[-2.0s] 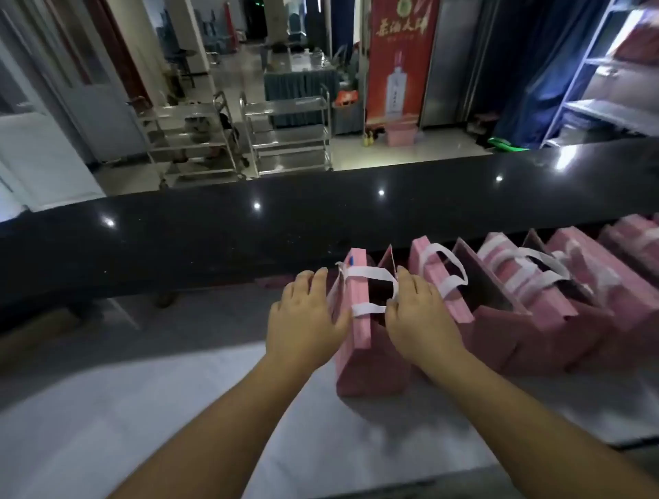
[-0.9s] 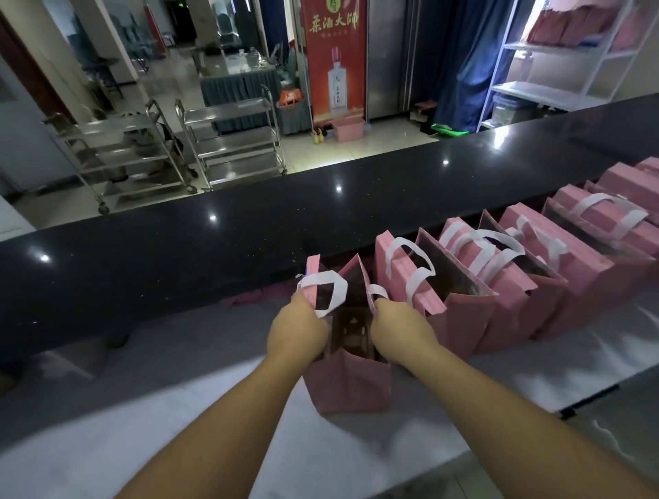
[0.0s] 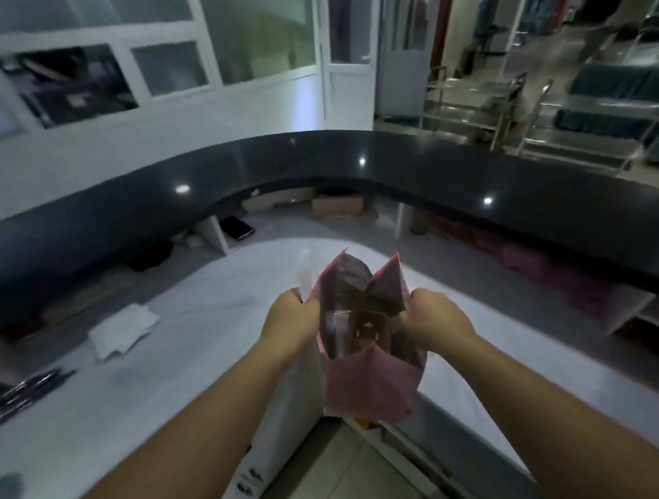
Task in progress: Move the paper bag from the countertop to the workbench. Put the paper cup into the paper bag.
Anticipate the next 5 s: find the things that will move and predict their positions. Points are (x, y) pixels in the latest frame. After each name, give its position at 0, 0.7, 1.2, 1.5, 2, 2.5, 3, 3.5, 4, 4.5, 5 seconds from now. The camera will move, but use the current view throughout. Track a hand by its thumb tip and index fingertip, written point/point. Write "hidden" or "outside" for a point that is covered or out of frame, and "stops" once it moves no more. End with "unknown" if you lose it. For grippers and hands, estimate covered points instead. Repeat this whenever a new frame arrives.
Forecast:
pink bag with white handles: (369, 340) (83, 409) (46, 410) (67, 404) (68, 400) (69, 398) (77, 393) (80, 399) (80, 398) (71, 403) (49, 399)
white paper cup with white lid: hidden outside outside outside outside outside (54, 373) (81, 371) (88, 372) (91, 375) (54, 381)
left hand: (319, 287)/(320, 303) outside outside outside outside outside (57, 383)/(60, 347) (68, 381)/(73, 351) (75, 374)/(78, 353) (74, 393)/(82, 361) outside
right hand: (400, 313)/(406, 316) (105, 359)/(115, 370) (62, 357)/(74, 368) (66, 358)/(82, 366) (67, 354)/(77, 362) (61, 354)/(79, 366) (84, 345)/(99, 350) (92, 346)/(112, 352) (95, 345)/(115, 352) (92, 349)/(107, 355) (62, 345)/(66, 366)

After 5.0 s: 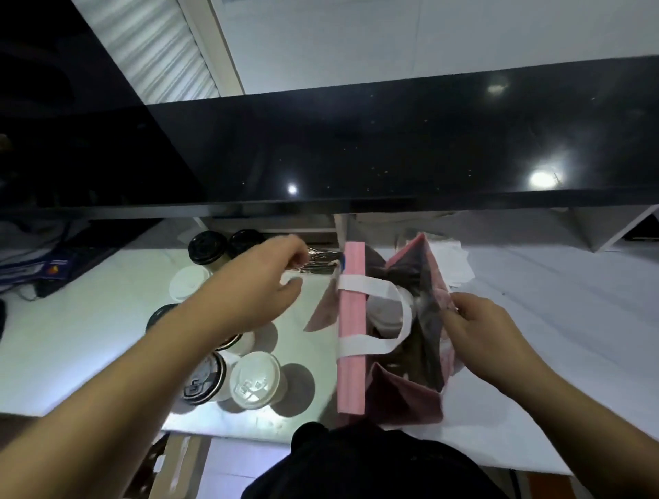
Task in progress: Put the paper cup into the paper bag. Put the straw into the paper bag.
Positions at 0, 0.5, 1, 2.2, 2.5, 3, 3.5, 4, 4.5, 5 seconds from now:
pink bag with white handles: (394, 331) (393, 331) (402, 334) (407, 333) (403, 329) (409, 331) (409, 328) stops
white paper cup with white lid: (257, 381) (261, 382) (319, 244) (409, 371) (409, 375) (399, 358) stops
wrapped black straws: hidden hidden hidden hidden hidden hidden (334, 270) (336, 284) (337, 280) (315, 255)
left hand: (302, 275)/(310, 258) (260, 400)/(278, 347) (318, 293)/(320, 194) (394, 362)/(418, 337) (400, 354)/(416, 341) (334, 230)/(338, 232) (322, 284)/(332, 272) (312, 286)/(320, 281) (317, 288)/(320, 286) (313, 270)/(319, 272)
right hand: (443, 300)/(435, 326) (436, 300)/(428, 321) (437, 310)/(434, 325) (467, 326)/(461, 340) (459, 324)/(458, 340) (455, 305)/(468, 336) (446, 309)/(450, 336) (447, 311)/(453, 343) (453, 314)/(454, 344) (454, 313)/(452, 338)

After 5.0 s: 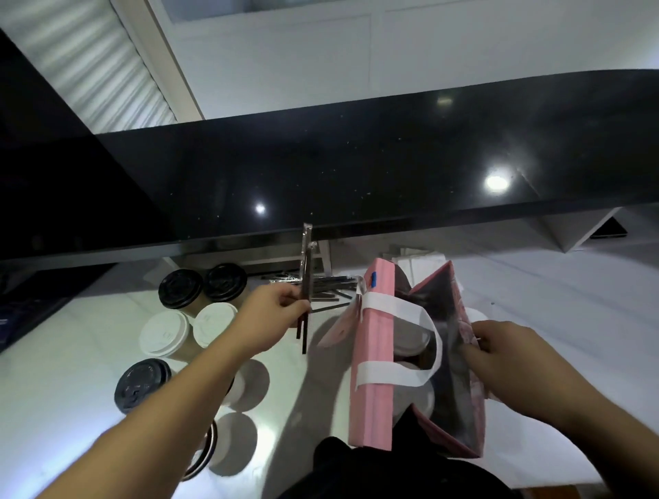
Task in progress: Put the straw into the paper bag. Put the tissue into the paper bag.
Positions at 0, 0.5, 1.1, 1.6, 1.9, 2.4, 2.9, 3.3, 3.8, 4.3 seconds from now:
pink bag with white handles: (415, 358) (434, 378) (427, 367) (412, 366) (404, 359) (404, 359) (408, 348) (407, 339) (410, 334) (409, 333)
wrapped black straws: (306, 288) (451, 258) hidden hidden hidden hidden hidden hidden hidden hidden
left hand: (305, 305)/(312, 307) (462, 300)/(463, 303) (404, 326)/(408, 318) (392, 441)/(367, 389) (349, 379)/(358, 361) (333, 289)/(360, 286) (335, 289)/(357, 286) (335, 287)/(352, 283) stops
right hand: (463, 339)/(465, 366) (481, 330)/(494, 364) (484, 331)/(491, 351) (436, 299)/(434, 255) (451, 290)/(457, 288) (476, 353)/(472, 371) (489, 283)/(480, 288) (421, 276)/(428, 271) (446, 269)/(442, 273) (418, 287)/(419, 279)

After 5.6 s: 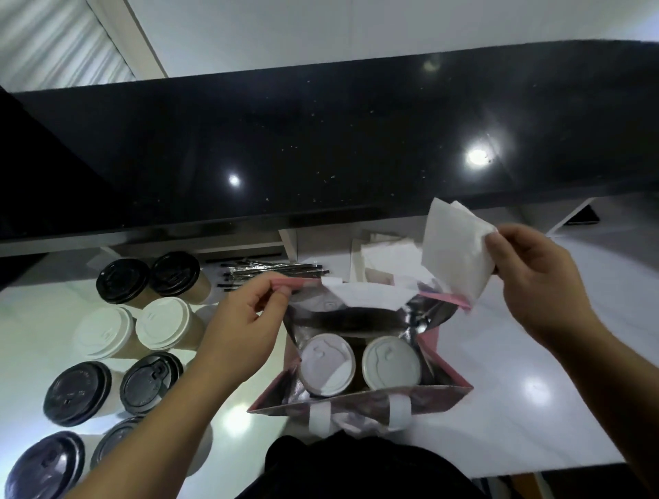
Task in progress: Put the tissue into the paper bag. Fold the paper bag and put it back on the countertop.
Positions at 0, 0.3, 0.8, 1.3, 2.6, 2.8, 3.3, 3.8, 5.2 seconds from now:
pink bag with white handles: (360, 350) (361, 355) (360, 351) (360, 356) (363, 364) (359, 361) (360, 366) stops
white tissue: (457, 250) (438, 343) (350, 357) (344, 351) hidden hidden hidden hidden hidden
left hand: (281, 283)/(303, 276) (277, 279)/(302, 280) (275, 277)/(296, 280) (277, 279)/(295, 281) (287, 351)/(264, 322) (291, 347)/(296, 314) (286, 353)/(315, 342) (336, 342)/(334, 333) (284, 328)/(297, 318)
right hand: (489, 231)/(477, 239) (451, 311)/(426, 310) (350, 331)/(341, 330) (366, 382)/(365, 379) (432, 349)/(444, 300) (432, 348)/(431, 318) (429, 343)/(426, 331) (386, 353)/(383, 339) (412, 384)/(406, 329)

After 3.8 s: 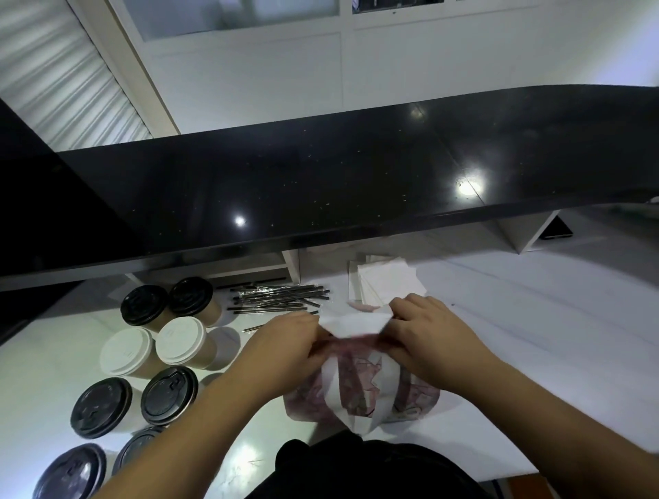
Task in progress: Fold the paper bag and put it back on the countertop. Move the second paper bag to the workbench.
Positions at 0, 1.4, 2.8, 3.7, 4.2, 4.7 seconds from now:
pink bag with white handles: (360, 372) (357, 371) (225, 136) (178, 149) stops
left hand: (335, 339)/(333, 334) (289, 332)/(301, 323) (121, 223)/(140, 197) (150, 208)/(133, 183) (205, 257)/(202, 230) (451, 403)/(453, 352)
right hand: (380, 348)/(377, 337) (404, 373)/(395, 325) (155, 25)/(184, 37) (123, 70)/(138, 69) (254, 223)/(272, 204) (497, 437)/(516, 403)

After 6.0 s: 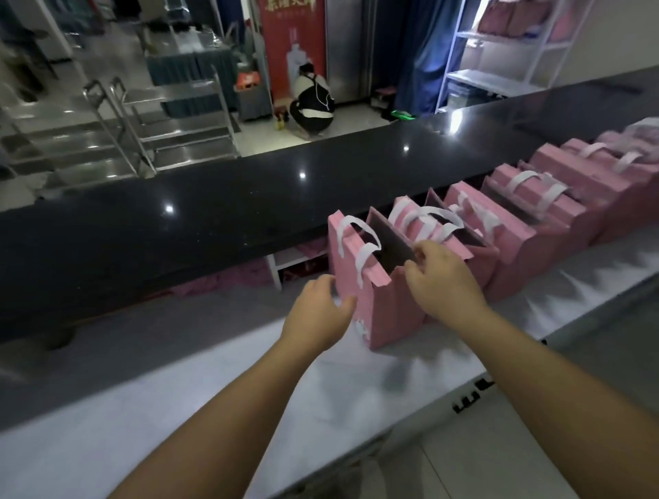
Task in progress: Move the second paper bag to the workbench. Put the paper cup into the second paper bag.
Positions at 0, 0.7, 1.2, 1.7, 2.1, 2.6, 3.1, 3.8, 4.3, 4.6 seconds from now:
pink bag with white handles: (377, 278) (393, 266) (357, 284) outside outside hidden hidden hidden hidden hidden
left hand: (355, 292)/(336, 278) (359, 251)/(353, 251) (299, 273)/(313, 287) outside unknown
right hand: (411, 263)/(412, 257) (412, 240)/(414, 241) (378, 246)/(382, 246) (165, 476)/(156, 485) outside unknown

